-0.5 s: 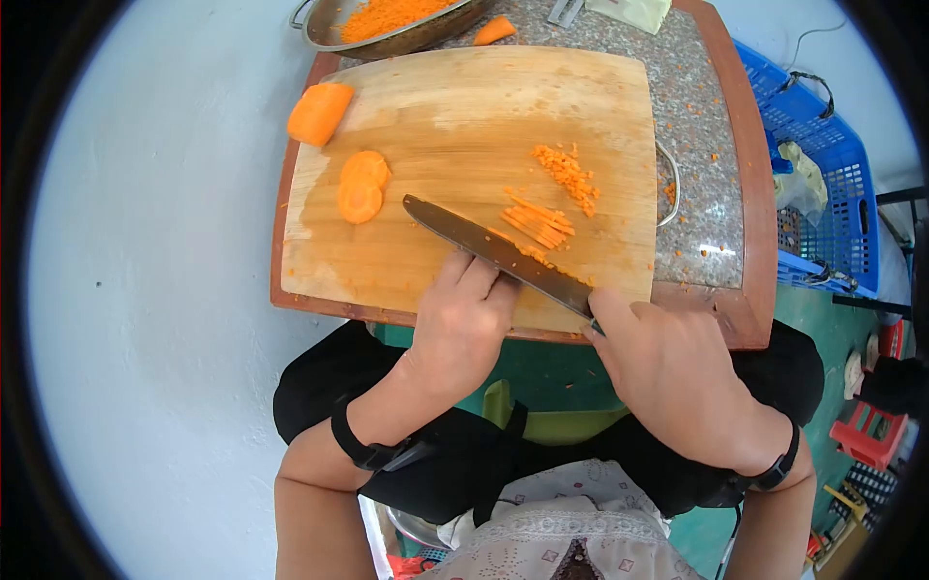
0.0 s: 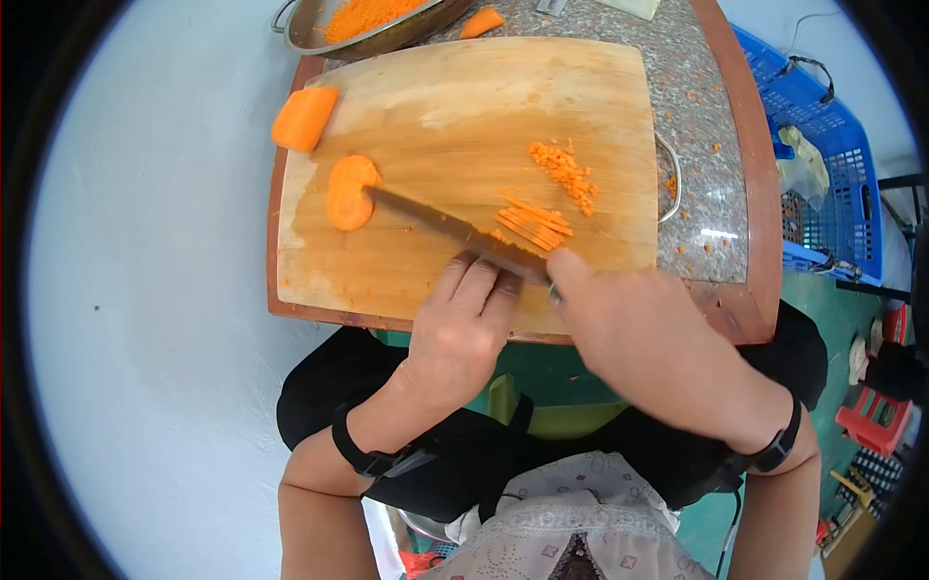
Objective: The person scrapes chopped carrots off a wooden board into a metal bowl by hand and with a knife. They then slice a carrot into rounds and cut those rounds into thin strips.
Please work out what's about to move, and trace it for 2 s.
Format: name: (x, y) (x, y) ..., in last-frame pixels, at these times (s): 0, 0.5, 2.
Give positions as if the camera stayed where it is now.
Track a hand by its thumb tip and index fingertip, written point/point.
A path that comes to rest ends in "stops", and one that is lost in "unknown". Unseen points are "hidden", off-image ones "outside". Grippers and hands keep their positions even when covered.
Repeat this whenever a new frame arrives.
kitchen knife: (467, 236) (501, 267) (480, 217)
small bunch of carrot strips: (498, 236) (512, 250) (510, 257)
right hand: (572, 305)/(588, 285) (614, 348)/(630, 330) (577, 297)/(588, 289)

